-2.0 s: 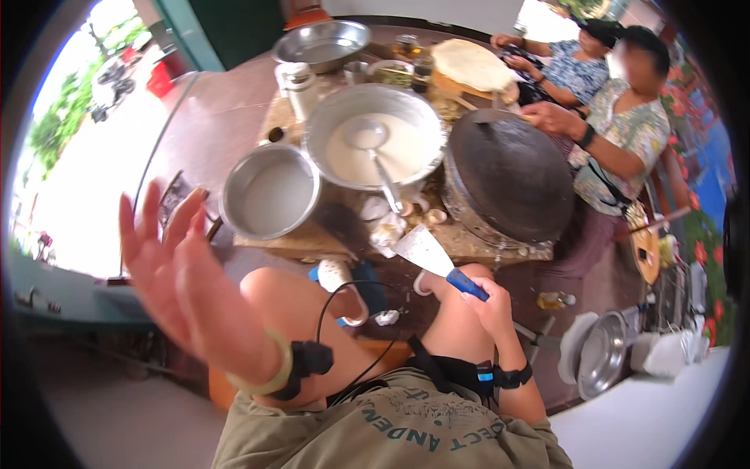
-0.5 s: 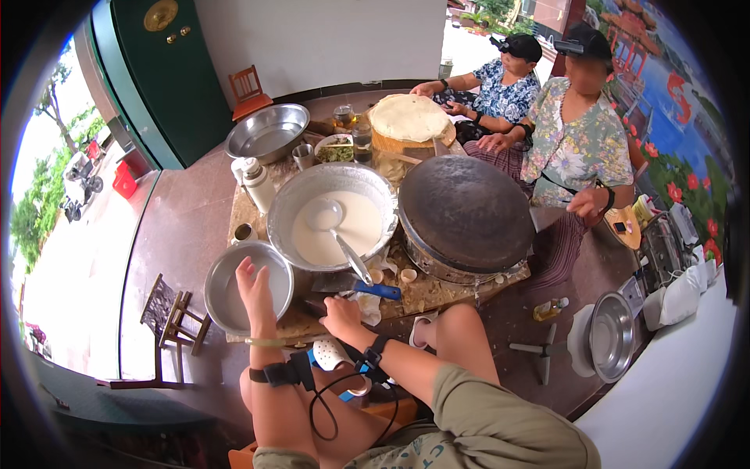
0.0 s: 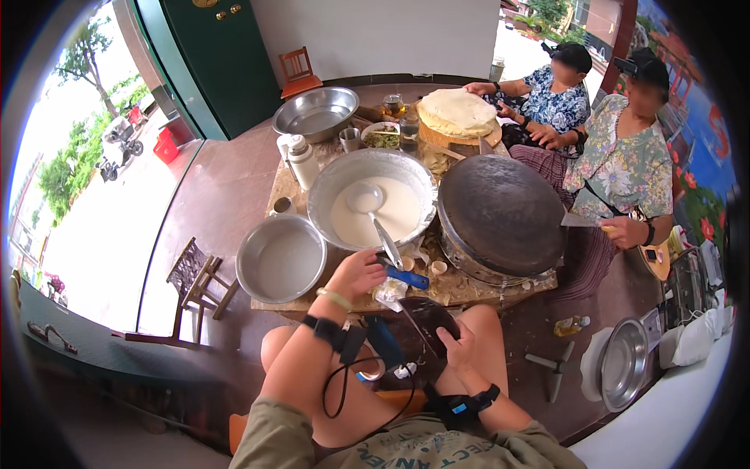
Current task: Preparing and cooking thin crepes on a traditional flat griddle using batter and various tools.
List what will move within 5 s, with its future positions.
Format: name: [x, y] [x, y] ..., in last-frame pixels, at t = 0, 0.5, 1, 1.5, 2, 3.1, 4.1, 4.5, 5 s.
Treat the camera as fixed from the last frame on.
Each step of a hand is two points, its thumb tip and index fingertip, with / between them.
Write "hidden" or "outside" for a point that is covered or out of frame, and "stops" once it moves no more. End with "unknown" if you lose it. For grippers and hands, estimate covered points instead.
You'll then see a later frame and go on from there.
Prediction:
long metal ladle: [376, 224] [351, 198] [392, 204] [402, 223] [364, 184] [387, 279] [390, 215] [386, 222] [379, 228]
dark half-round batter spreader: [429, 324] [481, 311] [479, 307] [484, 323] [479, 336] [474, 348] [477, 346] stops
left hand: [372, 249]/[377, 255] [357, 222]/[353, 227] [382, 227]/[379, 229] [378, 238]/[377, 243] [316, 192]/[317, 207] [335, 290]/[336, 292] [313, 218]/[324, 221] [307, 230]/[312, 235] [304, 233]/[303, 239]
right hand: [436, 329]/[438, 328] [453, 329]/[451, 328] [451, 330]/[449, 326] [454, 332]/[454, 334] [456, 329]/[461, 319] [456, 334]/[461, 318] [456, 332]/[460, 318] [455, 332]/[456, 320] [456, 331]/[455, 323]

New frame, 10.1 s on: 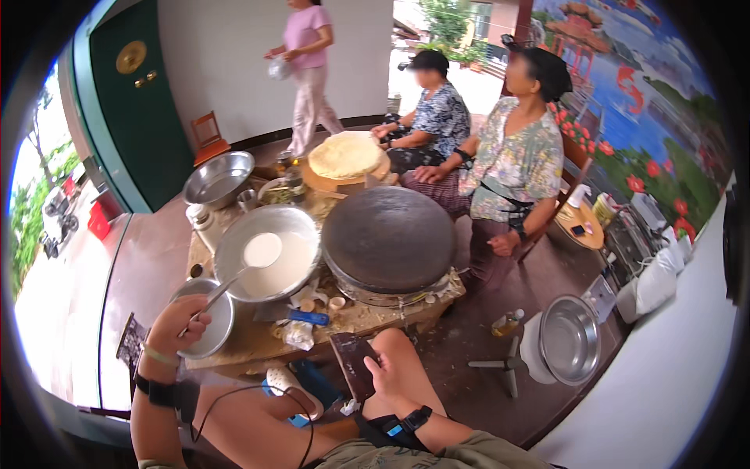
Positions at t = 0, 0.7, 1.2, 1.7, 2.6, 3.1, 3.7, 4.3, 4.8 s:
long metal ladle: [233, 280] [241, 281] [241, 283] [235, 289] [242, 278] [268, 236] [366, 211] [400, 231] [401, 235]
dark half-round batter spreader: [355, 362] [350, 308] [356, 308] [382, 323] [409, 328] [457, 306] [478, 298] [460, 287] [455, 286]
left hand: [203, 300]/[206, 303] [212, 305]/[211, 308] [213, 306]/[218, 308] [222, 303]/[225, 306] [220, 293]/[220, 300] [233, 246]/[234, 250] [327, 219]/[331, 223] [371, 241]/[378, 246] [385, 246]/[386, 254]
right hand: [367, 359]/[366, 353] [366, 306]/[359, 292] [369, 303]/[361, 293] [393, 315]/[386, 311] [424, 324]/[418, 318] [475, 308]/[469, 304] [495, 300]/[491, 295] [474, 287]/[473, 285] [467, 281]/[471, 279]

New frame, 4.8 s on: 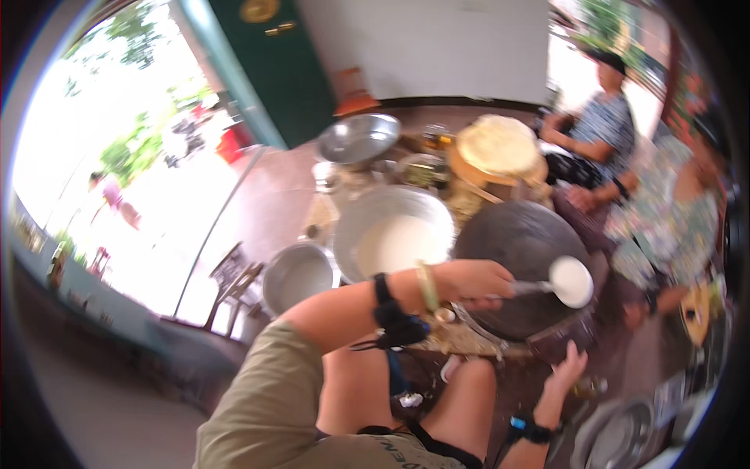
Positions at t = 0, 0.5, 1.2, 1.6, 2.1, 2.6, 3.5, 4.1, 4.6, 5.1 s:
long metal ladle: [531, 286] [531, 275] [540, 275] [542, 273] [543, 270] [543, 259] [543, 242] [535, 229] [527, 220] [516, 215]
dark half-round batter spreader: [560, 340] [556, 329] [552, 324] [553, 322] [554, 315] [560, 312] [559, 278] [569, 277] [557, 262] [554, 255]
left hand: [510, 294]/[507, 301] [498, 281]/[505, 281] [501, 281]/[509, 281] [502, 279]/[512, 280] [504, 276]/[511, 275] [506, 264]/[512, 264] [513, 251]/[518, 249] [510, 239]/[513, 239] [502, 232]/[505, 234] [493, 234]/[496, 235]
right hand: [573, 342]/[578, 338] [567, 333]/[569, 332] [560, 330]/[568, 330] [557, 326]/[576, 328] [559, 322]/[581, 326] [566, 314]/[583, 320] [565, 283]/[584, 292] [576, 279]/[594, 285] [570, 264]/[587, 263] [566, 253]/[582, 247]

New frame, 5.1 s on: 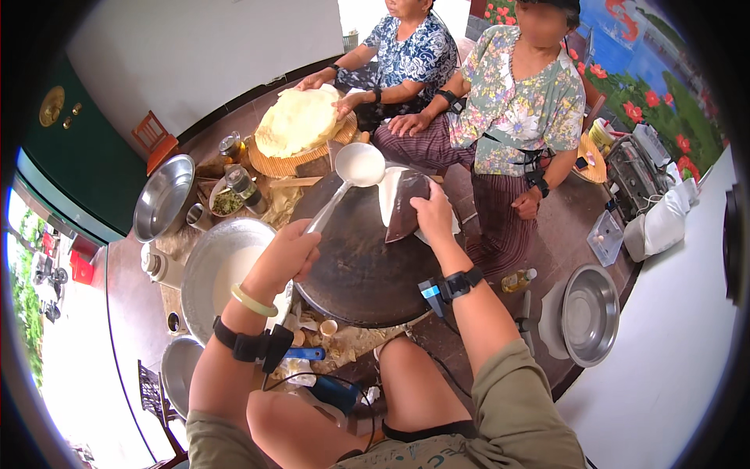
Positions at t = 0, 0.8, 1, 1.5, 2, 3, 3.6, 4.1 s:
long metal ladle: [335, 199] [313, 207] [308, 210] [298, 222] [284, 254] [286, 308] [278, 331] [284, 344]
dark half-round batter spreader: [407, 205] [397, 200] [418, 180] [402, 177] [386, 176] [339, 193] [331, 222] [333, 240]
left hand: [320, 236]/[326, 233] [306, 248]/[312, 246] [299, 255]/[306, 253] [293, 276]/[293, 264] [279, 325]/[285, 308] [285, 383]/[290, 359] [283, 399]/[289, 375] [288, 410]/[293, 384]
right hand: [419, 197]/[434, 179] [407, 186]/[409, 170] [422, 171]/[427, 157] [405, 164]/[410, 148] [390, 165]/[389, 150] [355, 187]/[345, 174] [347, 208]/[333, 199] [353, 225]/[337, 221]

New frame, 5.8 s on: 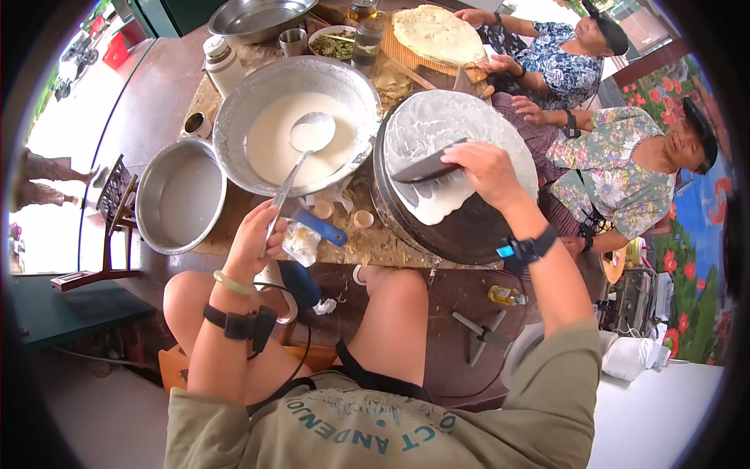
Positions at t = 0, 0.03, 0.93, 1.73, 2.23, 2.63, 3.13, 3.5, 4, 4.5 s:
dark half-round batter spreader: [427, 165] [425, 164] [444, 201] [476, 210] [493, 214] [471, 141] [504, 176] [519, 214] [519, 215] [525, 210]
left hand: [273, 208]/[282, 204] [274, 208]/[282, 203] [252, 177]/[243, 152] [265, 170]/[261, 152] [261, 173]/[259, 157] [265, 172]/[263, 158] [269, 171]/[270, 156] [267, 170]/[268, 156] [276, 170]/[276, 156] [292, 168]/[296, 154]
right hand: [465, 162]/[452, 159] [464, 165]/[451, 162] [475, 195]/[465, 195] [500, 208]/[495, 209] [507, 212]/[507, 212] [504, 139]/[495, 133] [532, 185]/[527, 179] [542, 220]/[538, 213] [544, 223]/[541, 216] [538, 231]/[540, 223]

